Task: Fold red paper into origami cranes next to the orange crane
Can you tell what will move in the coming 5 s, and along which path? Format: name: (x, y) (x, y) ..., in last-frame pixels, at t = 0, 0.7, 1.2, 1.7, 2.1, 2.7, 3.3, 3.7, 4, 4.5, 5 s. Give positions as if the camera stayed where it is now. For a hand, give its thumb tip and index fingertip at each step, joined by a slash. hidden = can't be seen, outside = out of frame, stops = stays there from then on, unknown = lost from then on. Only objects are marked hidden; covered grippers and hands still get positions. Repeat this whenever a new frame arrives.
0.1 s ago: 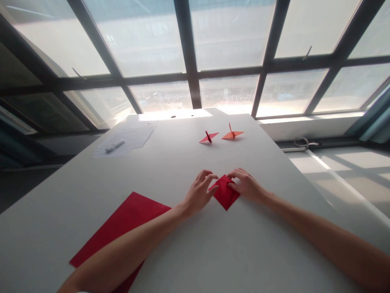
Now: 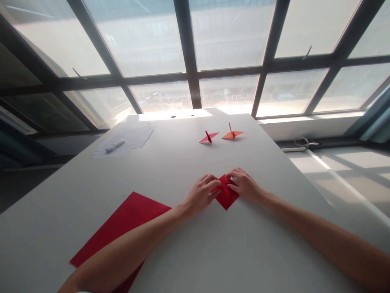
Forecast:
left hand: (221, 191)/(224, 185) (225, 198)/(230, 194) (223, 199)/(229, 192) (223, 200)/(228, 188) (218, 191)/(224, 186) (224, 199)/(228, 190) stops
right hand: (231, 184)/(226, 180) (230, 182)/(228, 176) (230, 185)/(224, 182) (230, 183)/(223, 180) (228, 183)/(219, 185) (227, 182)/(225, 182) (227, 183)/(225, 179) (227, 182)/(225, 179) (229, 181)/(225, 176) (226, 183)/(229, 186) (227, 182)/(229, 186)

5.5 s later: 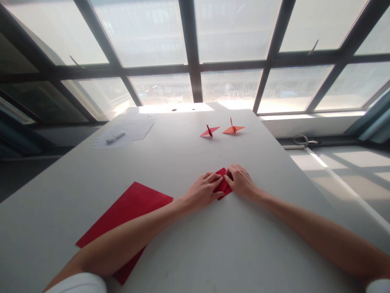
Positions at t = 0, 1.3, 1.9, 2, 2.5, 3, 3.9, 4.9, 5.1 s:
right hand: (227, 175)/(228, 178) (231, 183)/(225, 184) (230, 182)/(226, 185) (229, 182)/(227, 185) (228, 181)/(225, 176) (234, 170)/(232, 164) (227, 175)/(225, 177) (230, 177)/(223, 179) (231, 178)/(223, 182)

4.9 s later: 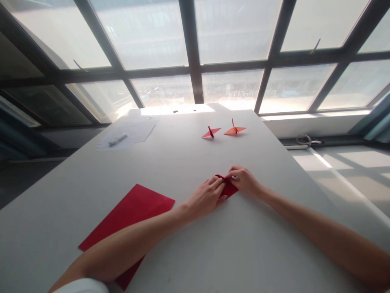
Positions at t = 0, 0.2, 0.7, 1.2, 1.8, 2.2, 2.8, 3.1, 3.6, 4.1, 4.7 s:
partly folded red origami paper: (227, 187) (226, 188) (228, 187) (229, 188) (222, 187) (223, 189) (221, 188) (225, 190) (227, 188) (225, 192) (225, 175)
left hand: (228, 195)/(231, 186) (226, 196)/(228, 183) (226, 196)/(228, 182) (226, 195)/(228, 181) (213, 175)/(216, 172) (218, 186)/(223, 179) (222, 191)/(216, 172) (230, 204)/(229, 179) (225, 194)/(225, 173) (221, 179)/(223, 180) (217, 171)/(218, 167)
right hand: (232, 179)/(226, 181) (233, 180)/(226, 184) (235, 181)/(233, 183) (243, 176)/(236, 171) (232, 187)/(227, 186) (232, 187)/(227, 185) (232, 188)/(226, 184) (233, 187)/(227, 183) (235, 186)/(230, 179) (232, 183)/(230, 170) (230, 170)/(230, 156)

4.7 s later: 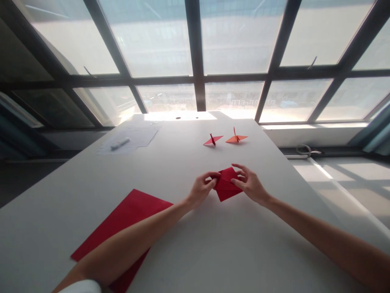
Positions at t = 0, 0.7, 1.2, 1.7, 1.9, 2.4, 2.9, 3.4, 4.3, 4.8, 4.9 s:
partly folded red origami paper: (227, 184) (225, 180) (223, 178) (223, 187) (224, 184) (219, 182) (221, 178) stops
left hand: (219, 180)/(220, 176) (218, 178)/(217, 170) (217, 181)/(216, 168) (224, 191)/(229, 190) (222, 190)/(226, 191) (214, 176)/(211, 179) (211, 176)/(206, 173) (217, 184)/(212, 166) (214, 178)/(216, 169) (212, 175)/(216, 166) (212, 175)/(214, 164)
right hand: (232, 179)/(232, 165) (232, 173)/(232, 175) (232, 176)/(231, 164) (226, 180)/(224, 170) (227, 175)/(224, 170) (228, 182)/(226, 167) (233, 177)/(231, 165) stops

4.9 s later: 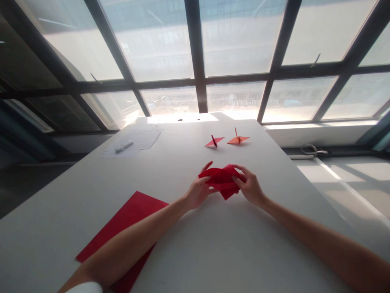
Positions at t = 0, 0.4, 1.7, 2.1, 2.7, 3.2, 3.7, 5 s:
partly folded red origami paper: (223, 180) (224, 182) (226, 181) (226, 179) (225, 177) (224, 172) (226, 174) (221, 178)
left hand: (213, 176)/(216, 165) (217, 184)/(214, 166) (223, 188)/(222, 180) (223, 187)/(223, 183) (222, 187)/(222, 184) (222, 185)/(216, 166) (223, 186)/(219, 166) (216, 178)/(219, 168)
right hand: (234, 177)/(231, 166) (233, 177)/(231, 167) (224, 190)/(225, 192) (225, 186)/(225, 189) (228, 182)/(227, 183) (226, 182)/(225, 184) (225, 184)/(224, 183) (230, 178)/(228, 166)

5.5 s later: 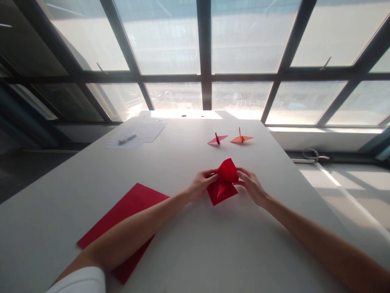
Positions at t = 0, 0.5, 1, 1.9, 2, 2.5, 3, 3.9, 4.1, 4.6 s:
partly folded red origami paper: (224, 182) (225, 192) (226, 192) (227, 194) (227, 194) (227, 194) (224, 178) (226, 195) (224, 198) (223, 198)
left hand: (220, 175)/(224, 171) (225, 185)/(229, 180) (225, 186)/(230, 180) (226, 187)/(230, 181) (226, 187)/(230, 181) (227, 188)/(231, 181) (219, 173)/(221, 170) (225, 179)/(227, 175) (223, 178)/(224, 179) (217, 172)/(221, 173)
right hand: (236, 172)/(230, 170) (234, 176)/(233, 179) (237, 172)/(237, 179) (237, 171)/(235, 175) (238, 171)/(236, 176) (240, 167)/(235, 174) (239, 172)/(227, 169) (226, 183)/(226, 186) (223, 186)/(224, 188) (224, 187)/(224, 191)

